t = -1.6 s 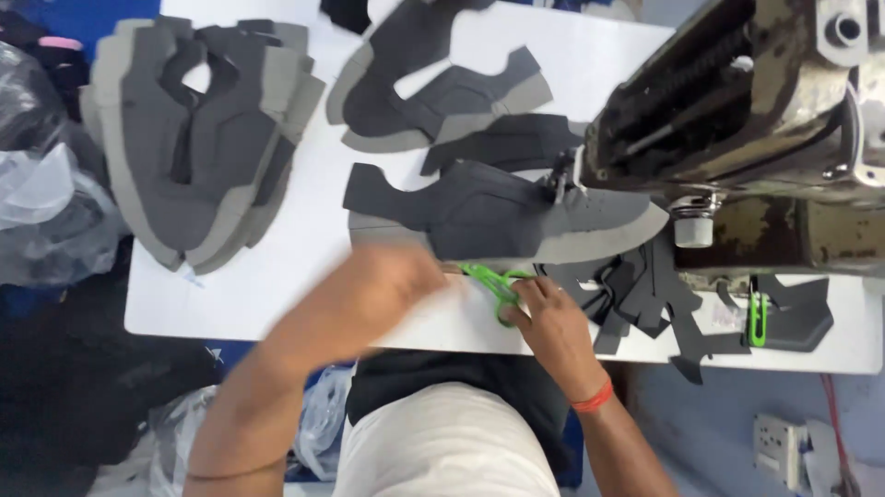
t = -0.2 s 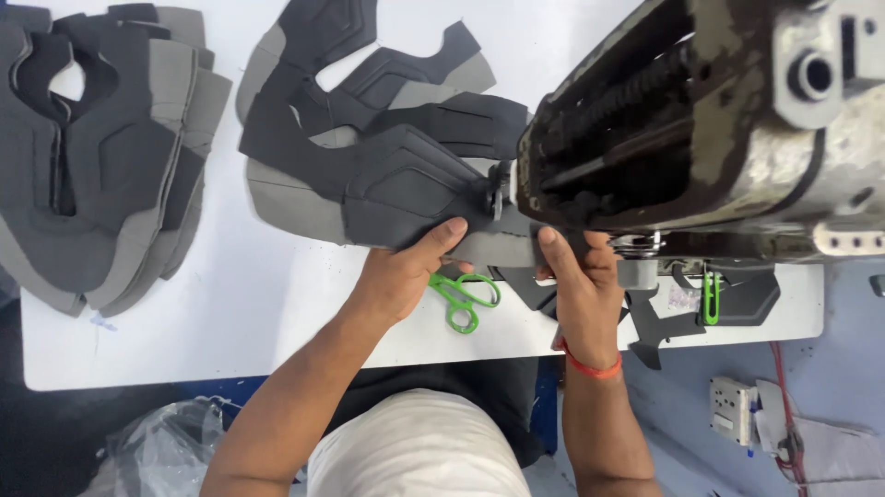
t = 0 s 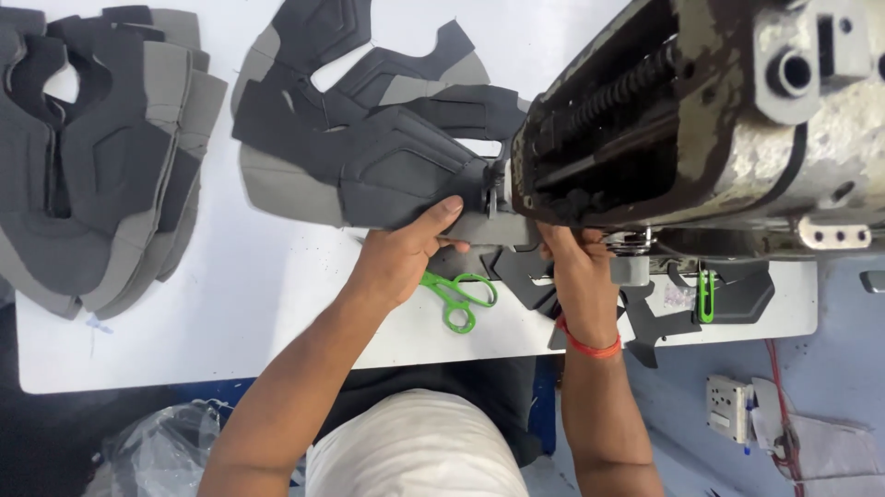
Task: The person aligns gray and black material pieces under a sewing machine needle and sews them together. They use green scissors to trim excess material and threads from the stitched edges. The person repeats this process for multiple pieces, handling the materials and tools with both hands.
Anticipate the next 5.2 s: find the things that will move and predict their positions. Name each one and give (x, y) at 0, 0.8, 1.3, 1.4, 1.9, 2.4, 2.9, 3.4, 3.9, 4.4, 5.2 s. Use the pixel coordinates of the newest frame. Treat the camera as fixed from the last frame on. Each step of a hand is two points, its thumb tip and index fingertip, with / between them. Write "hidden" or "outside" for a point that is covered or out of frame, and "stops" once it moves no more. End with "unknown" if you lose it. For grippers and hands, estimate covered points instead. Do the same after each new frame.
gray and black shoe upper: (408, 173) (431, 211) (431, 207) (431, 207) (431, 207) (377, 163) (430, 167) stops
gray and black shoe upper: hidden hidden hidden hidden hidden hidden hidden hidden (80, 186) (77, 181) (445, 320)
black overlay piece: hidden hidden hidden hidden hidden hidden (672, 307) (449, 316) (452, 293) (432, 311) (543, 324)
left hand: (452, 202)/(455, 188) (453, 263)/(452, 240) (467, 359)/(463, 351) (467, 356)/(461, 350) (462, 353)/(455, 343) (348, 177)/(369, 162) (435, 342)/(433, 322) (354, 271)/(353, 256) (55, 185)/outside (67, 205)/outside (368, 382)/(361, 337)
right hand: (551, 215)/(544, 231) (569, 279)/(561, 283) (534, 317)/(534, 320) (528, 324)/(531, 323) (562, 330)/(565, 329) (625, 293)/(649, 272) (663, 308)/(674, 308) (461, 335)/(464, 322) (459, 331)/(466, 318) (455, 342)/(452, 326) (499, 368)/(487, 358)

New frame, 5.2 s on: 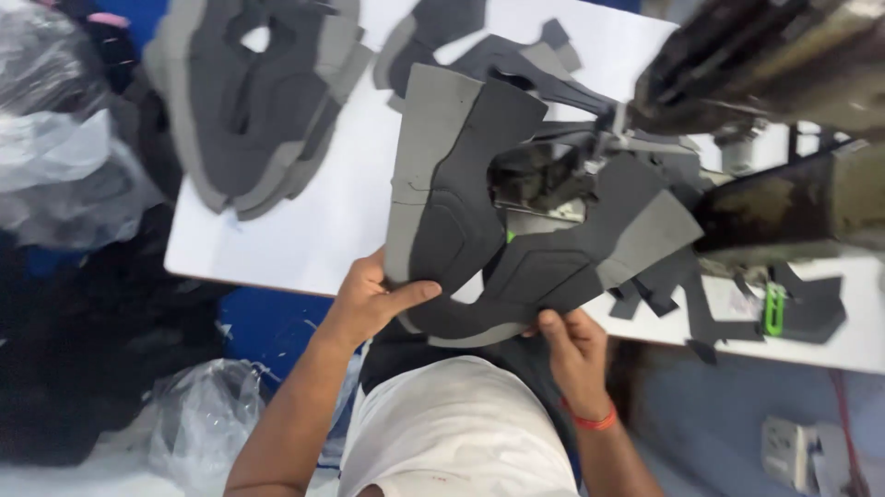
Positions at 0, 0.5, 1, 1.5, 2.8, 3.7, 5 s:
gray and black shoe upper: (505, 255) (562, 270) (541, 258) (535, 262) (529, 262) (566, 279) (568, 275)
black overlay piece: (589, 284) (661, 300) (517, 270) (513, 269) (490, 272) (512, 259) (510, 256)
left hand: (432, 289)/(431, 252) (509, 292)/(515, 265) (481, 286)/(498, 278) (504, 298)/(505, 276) (485, 303)/(482, 277) (519, 313)/(517, 299) (522, 305)/(516, 291)
right hand: (545, 315)/(532, 311) (678, 330)/(674, 318) (523, 322)/(527, 300) (512, 320)/(516, 300) (511, 316)/(515, 287) (596, 336)/(622, 300) (598, 328)/(626, 297)

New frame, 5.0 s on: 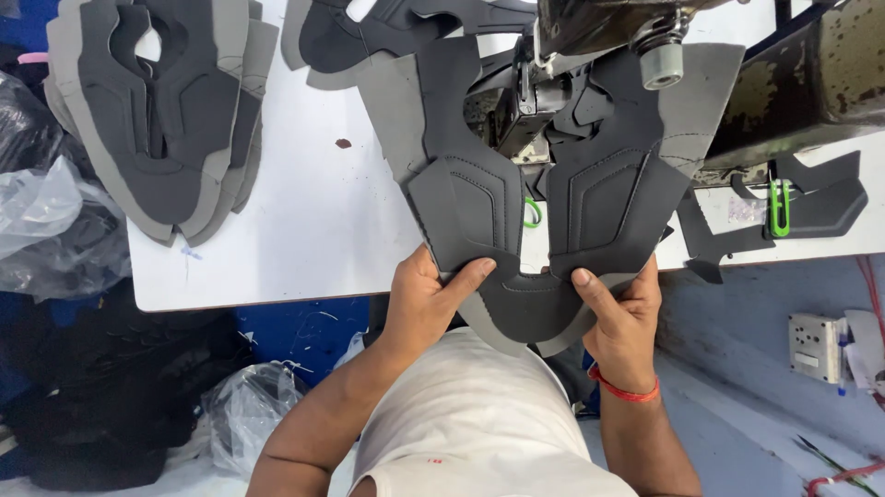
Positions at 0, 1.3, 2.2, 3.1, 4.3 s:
gray and black shoe upper: (536, 221) (545, 229) (543, 226) (511, 230) (548, 224)
black overlay piece: (467, 214) (487, 223) (475, 221) (472, 238) (534, 243)
left hand: (488, 266)/(482, 250) (504, 270)/(498, 258) (499, 272)/(493, 262) (487, 288)/(484, 269) (528, 281)/(519, 237)
right hand: (580, 273)/(608, 231) (601, 270)/(618, 235) (608, 261)/(620, 232) (537, 283)/(543, 235) (555, 305)/(566, 273)

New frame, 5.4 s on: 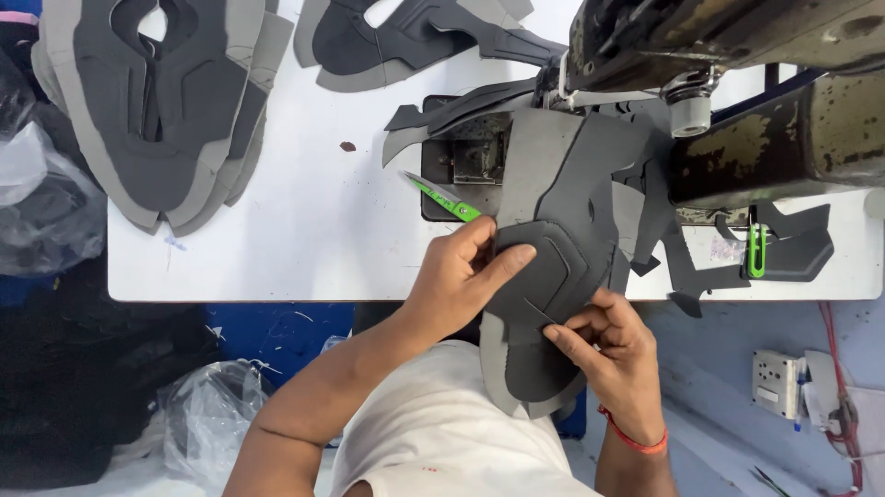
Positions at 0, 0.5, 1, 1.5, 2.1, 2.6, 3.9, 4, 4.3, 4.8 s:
gray and black shoe upper: (560, 251) (552, 255) (546, 235) (546, 230) (547, 193) (552, 171) (547, 161) (542, 156) (543, 144) (538, 137)
black overlay piece: (539, 272) (535, 268) (531, 250) (532, 245) (538, 196) (542, 173) (538, 164) (534, 156) (535, 141) (538, 118)
left hand: (528, 254)/(497, 265) (518, 241)/(490, 256) (516, 222)/(501, 235) (516, 210)/(508, 220) (523, 154)/(513, 169) (528, 127)/(520, 140) (514, 186)/(495, 125) (516, 176)/(494, 119) (517, 157)/(492, 104) (511, 117)/(508, 73)
right hand: (556, 331)/(577, 297) (550, 334)/(575, 284) (552, 320)/(578, 264) (547, 309)/(564, 263) (560, 264)/(587, 208) (564, 234)/(592, 171) (566, 218)/(596, 153) (565, 210)/(589, 153) (568, 189)/(599, 138) (563, 170)/(582, 167)

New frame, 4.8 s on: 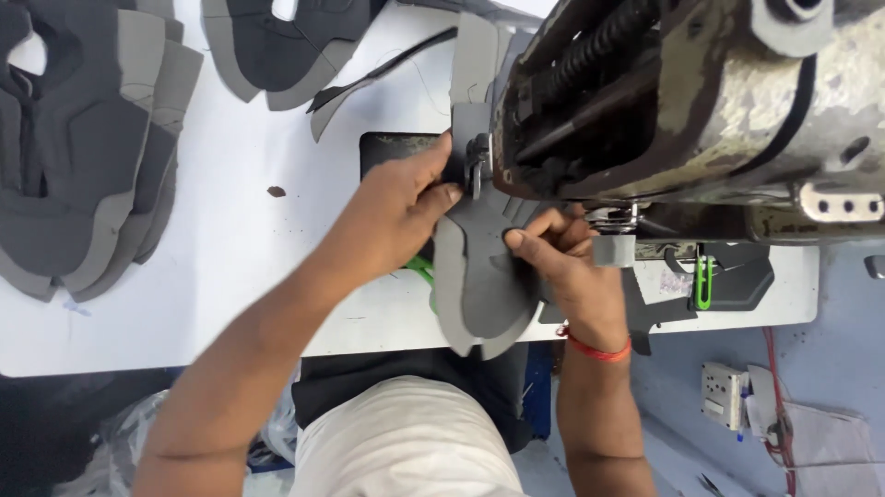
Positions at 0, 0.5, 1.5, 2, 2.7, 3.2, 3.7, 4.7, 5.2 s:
gray and black shoe upper: (487, 207) (464, 216) (452, 226) (452, 213) (479, 214) (492, 220) (484, 224) (473, 214) (487, 205)
black overlay piece: (487, 186) (492, 199) (474, 204) (473, 163) (472, 129) (468, 131) (434, 150) (420, 139) (435, 137)
left hand: (456, 191)/(452, 138) (464, 163)/(491, 135) (456, 241)/(459, 146) (459, 203)/(488, 125) (467, 183)/(471, 98) (466, 185)/(464, 116) (457, 211)/(441, 146) (459, 198)/(421, 148) (392, 133)/(361, 77)
right hand: (515, 237)/(535, 236) (478, 234)/(520, 195) (508, 227)/(518, 196) (512, 197)/(511, 197) (524, 272)/(485, 265) (524, 266)/(503, 266) (557, 261)/(567, 260) (538, 232)/(563, 199) (458, 309)/(463, 279)

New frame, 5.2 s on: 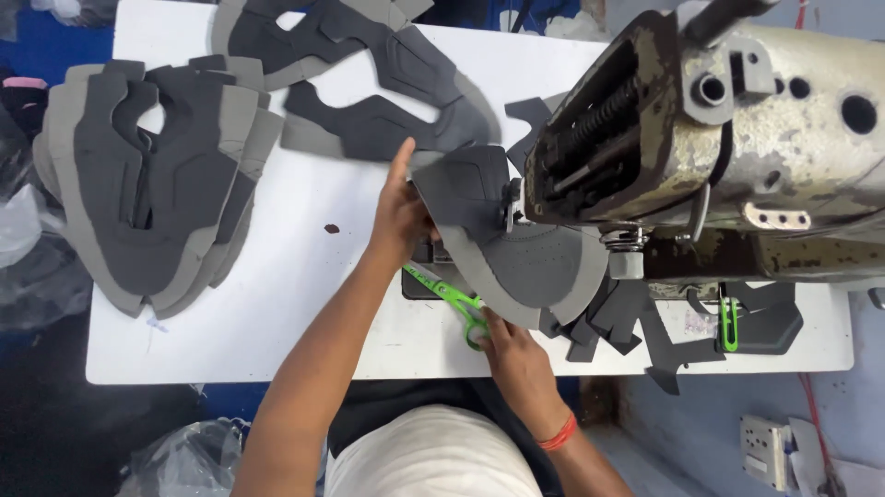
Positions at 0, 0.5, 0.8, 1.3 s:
green scissors: (455, 298) (464, 333) (467, 351) (451, 338)
gray and black shoe upper: (394, 121) (385, 121) (373, 154) (329, 241)
left hand: (430, 183)/(407, 139) (414, 178)/(400, 173) (411, 202)/(407, 181) (379, 270)/(371, 229)
right hand: (478, 340)/(484, 312) (477, 373)/(488, 369) (492, 395)/(490, 391) (454, 386)/(485, 371)

